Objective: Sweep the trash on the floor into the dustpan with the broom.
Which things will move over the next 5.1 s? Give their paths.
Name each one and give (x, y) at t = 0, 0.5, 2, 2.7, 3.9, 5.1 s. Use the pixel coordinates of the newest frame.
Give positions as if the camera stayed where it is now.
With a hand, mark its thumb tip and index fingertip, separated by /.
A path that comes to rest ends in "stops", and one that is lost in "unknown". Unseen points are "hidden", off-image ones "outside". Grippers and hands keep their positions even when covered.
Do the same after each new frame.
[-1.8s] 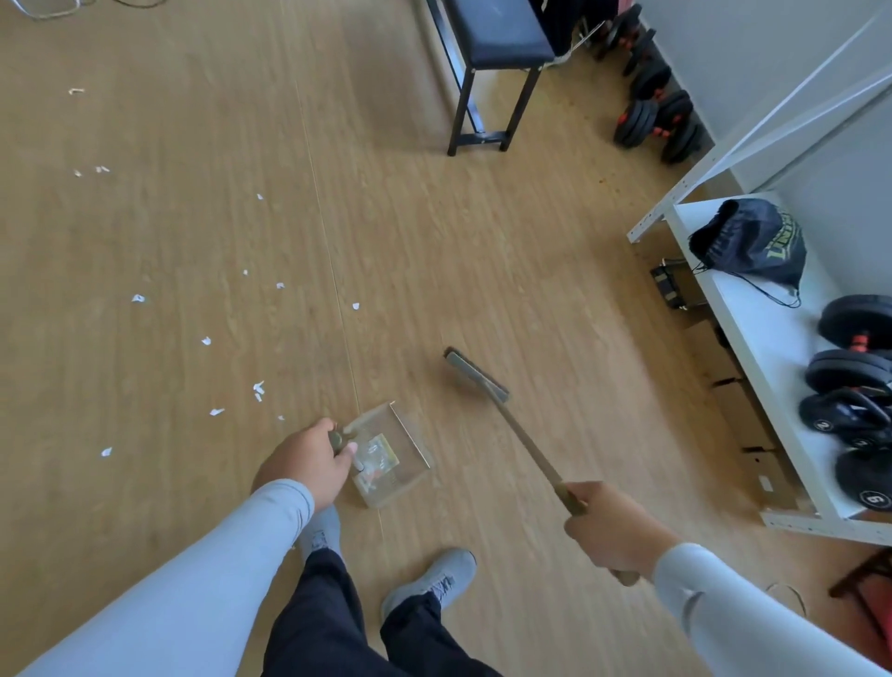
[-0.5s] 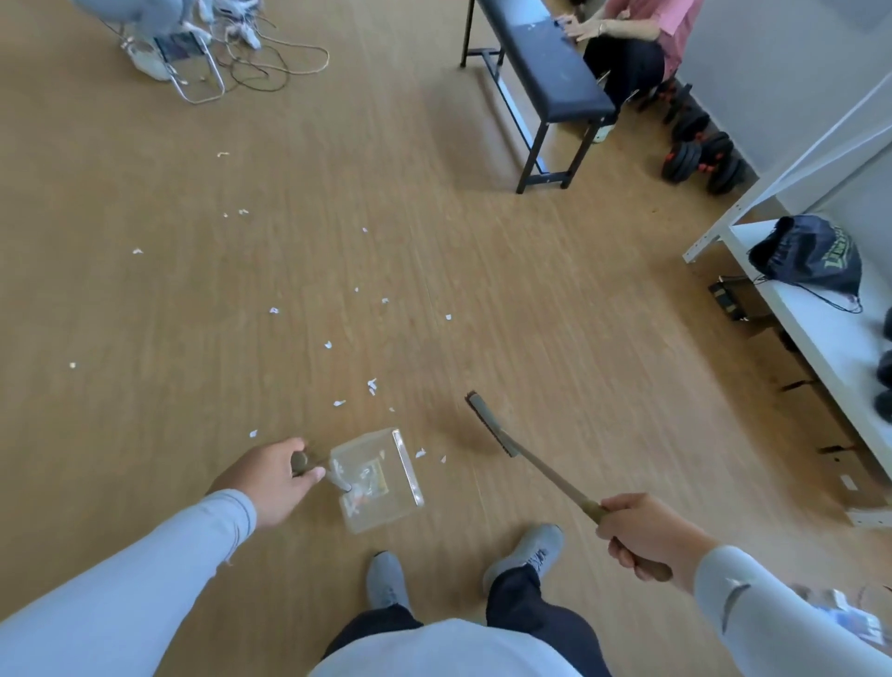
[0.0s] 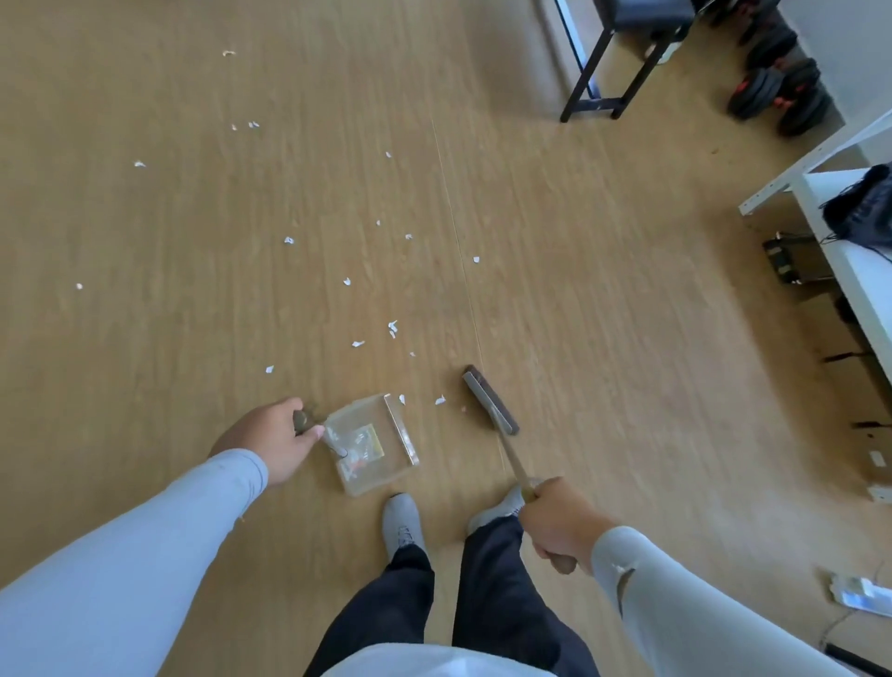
long-handled broom: (509, 449) (439, 464) (434, 427) (429, 459) (497, 335) (274, 302)
clear long-handled dustpan: (367, 444) (342, 443) (329, 441) (324, 444) (343, 382) (88, 340)
left hand: (316, 422)/(300, 415) (305, 422)/(290, 420) (294, 426)/(286, 419) (294, 425)/(286, 411) (279, 380)/(261, 378) outside
right hand: (534, 521)/(533, 524) (537, 526)/(514, 521) (523, 477)/(511, 483) (524, 499)/(501, 498) (561, 388)/(553, 383) (294, 349)/(287, 352)

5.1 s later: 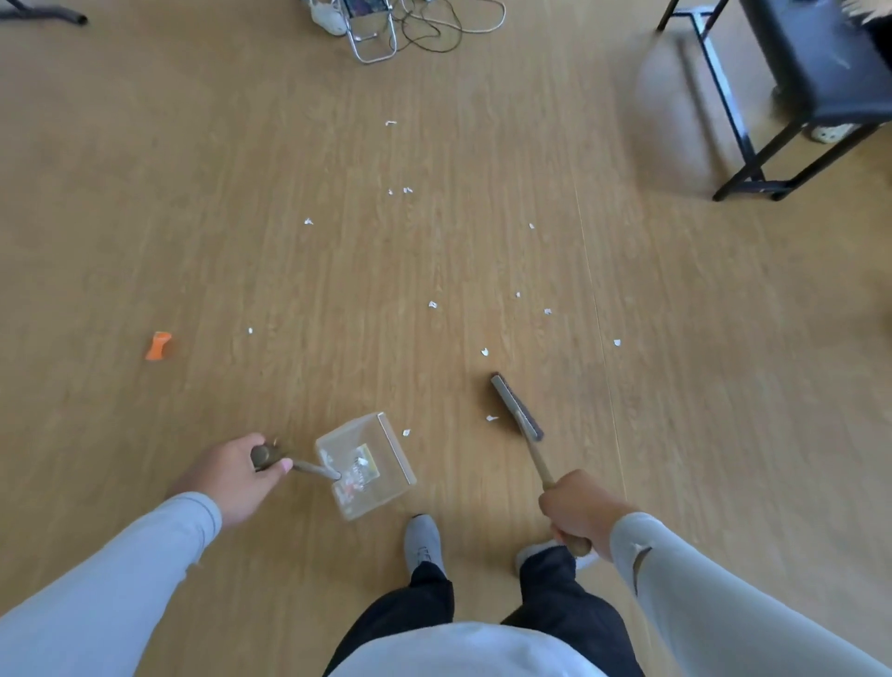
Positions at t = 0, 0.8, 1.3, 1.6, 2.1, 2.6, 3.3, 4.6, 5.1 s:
long-handled broom: (534, 452) (384, 469) (371, 489) (408, 472) (408, 495) (588, 473) (842, 579) (880, 353) (787, 318)
clear long-handled dustpan: (361, 466) (299, 467) (296, 471) (298, 469) (311, 471) (369, 454) (623, 429) (723, 320) (696, 308)
left hand: (285, 458)/(269, 454) (268, 442)/(258, 432) (255, 461)/(245, 448) (261, 462)/(255, 455) (278, 458)/(268, 449) (318, 443)/(299, 443) (562, 383)/(550, 368) (687, 288)/(663, 288) (674, 306)/(652, 305)
right hand: (558, 510)/(555, 515) (456, 512)/(452, 515) (430, 523)/(428, 523) (487, 529)/(479, 529) (496, 530)/(491, 535) (668, 588)/(653, 582) outside outside (846, 378)/(821, 379)

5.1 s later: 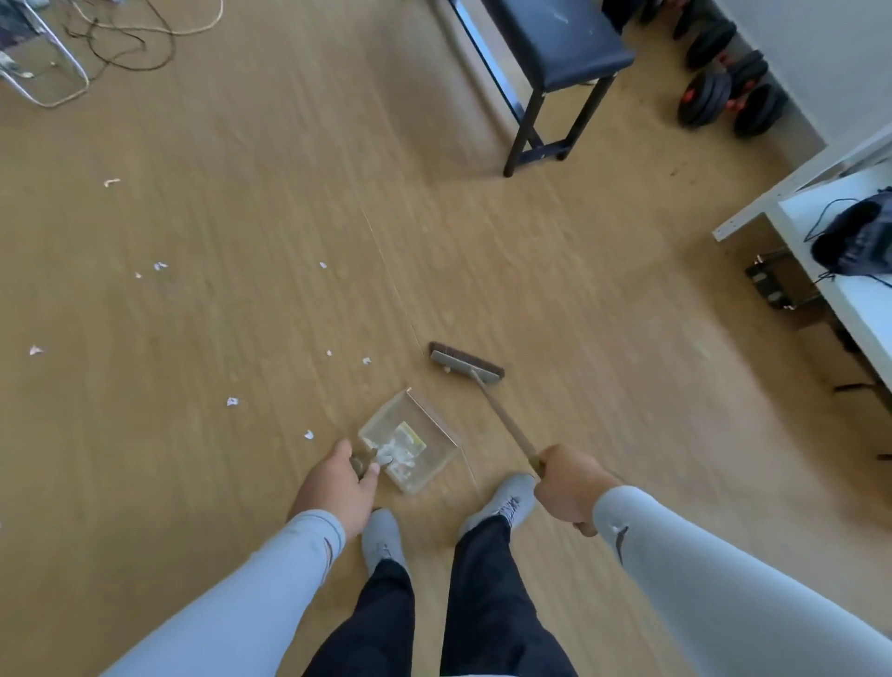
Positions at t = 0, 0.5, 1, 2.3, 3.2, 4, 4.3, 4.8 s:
long-handled broom: (505, 417) (536, 417) (536, 469) (689, 273) (709, 113) (653, 104) (645, 115) (602, 109)
clear long-handled dustpan: (404, 442) (397, 442) (413, 451) (557, 230) (545, 105) (541, 92) (531, 85) (525, 86)
left hand: (370, 460)/(353, 455) (370, 456)/(351, 444) (368, 430)/(356, 425) (480, 175)/(465, 183) (498, 81)/(473, 92) (504, 82)/(493, 88) stops
right hand: (564, 491)/(548, 488) (617, 490)/(594, 470) (654, 561)/(634, 535) (738, 352)/(742, 354) (737, 147)/(729, 154) (677, 142)/(666, 153) (711, 139)/(690, 141) (643, 137)/(629, 149)

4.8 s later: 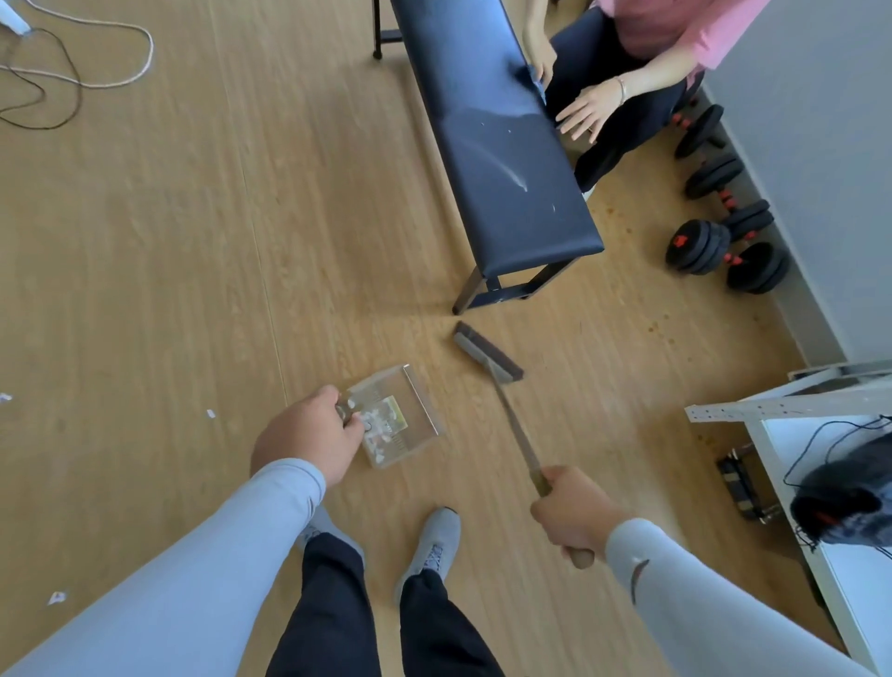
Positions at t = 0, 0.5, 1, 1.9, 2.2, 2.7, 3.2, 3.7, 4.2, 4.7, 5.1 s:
long-handled broom: (514, 423) (569, 448) (557, 481) (472, 470) (457, 424) (299, 403) (362, 252) (325, 250) (354, 123) (255, 165) (279, 72)
clear long-handled dustpan: (389, 416) (388, 420) (403, 427) (375, 434) (333, 417) (193, 367) (183, 331) (218, 247) (207, 209) (151, 148) (116, 108)
left hand: (351, 408)/(334, 418) (353, 406)/(336, 401) (354, 407)/(333, 401) (341, 411)/(326, 405) (263, 408)/(249, 413) (147, 362)/(127, 373) (117, 323)/(108, 319) (143, 241)/(132, 250) (127, 188)/(117, 201) (111, 139)/(108, 148) (62, 88)/(63, 101)
right hand: (556, 511)/(542, 500) (683, 588)/(654, 530) (592, 588)/(575, 579) (540, 567)/(515, 548) (530, 527)/(510, 493) (347, 487)/(341, 472) (412, 316)/(403, 311) (365, 307)/(351, 315) (404, 156)/(396, 164) (307, 197)/(295, 206) (323, 99)/(322, 104)

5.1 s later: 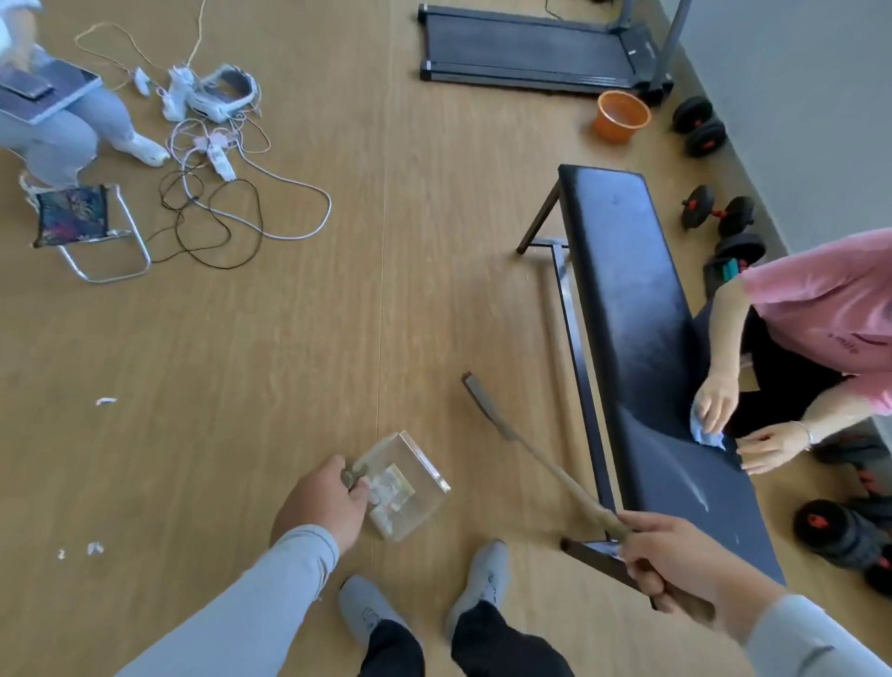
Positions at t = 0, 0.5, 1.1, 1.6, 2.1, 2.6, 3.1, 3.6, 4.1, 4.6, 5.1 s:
long-handled broom: (557, 473) (508, 414) (567, 287) (531, 308) (567, 222) (550, 251) (515, 252) (496, 256) (475, 192) (443, 220) (469, 132)
clear long-handled dustpan: (396, 486) (410, 403) (442, 309) (449, 289) (450, 276) (443, 267) (434, 273) (406, 264) (368, 237) (362, 227) (370, 215)
left hand: (359, 470)/(345, 462) (368, 396)/(357, 398) (397, 302)/(389, 308) (415, 275)/(400, 276) (412, 271)/(399, 273) (411, 266)/(401, 270) (408, 270)/(397, 274) (406, 264)/(393, 268) (347, 240)/(333, 246) (340, 221)/(322, 226) (341, 225)/(331, 232)
right hand: (629, 566)/(604, 534) (534, 483)/(521, 485) (609, 326)/(593, 319) (607, 342)/(577, 336) (593, 254)/(583, 256) (623, 277)/(604, 270) (546, 291)/(538, 296) (579, 266)/(557, 286) (507, 214)/(503, 220) (513, 221)/(493, 236) (497, 145)/(493, 151)

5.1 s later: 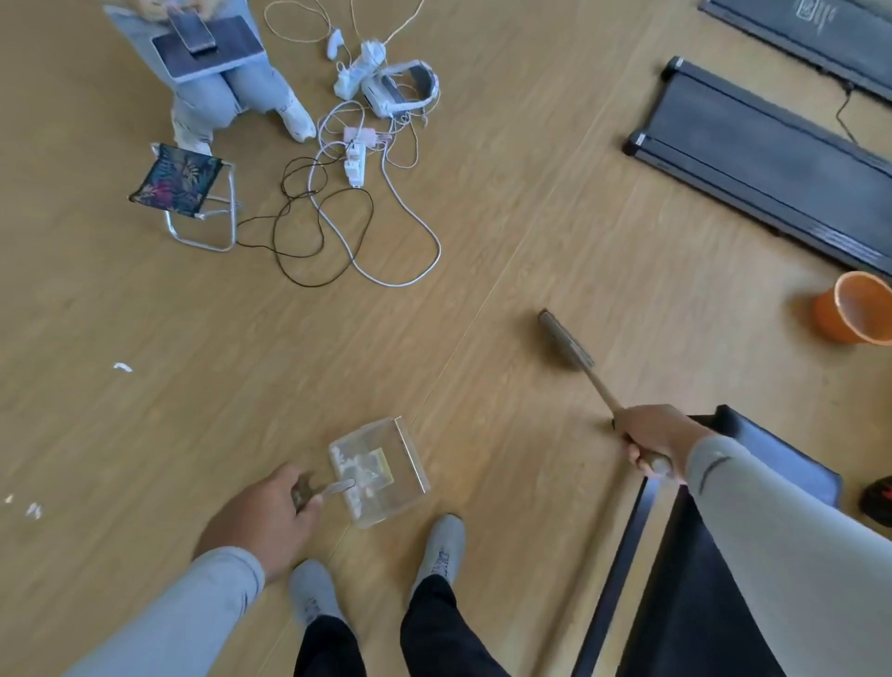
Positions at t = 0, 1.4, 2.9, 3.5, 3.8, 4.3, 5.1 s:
long-handled broom: (599, 387) outside outside outside outside outside outside
clear long-handled dustpan: (375, 472) outside outside outside outside outside outside
left hand: (318, 488)/(308, 477) outside outside outside outside unknown
right hand: (626, 436)/(616, 438) outside outside outside outside outside outside

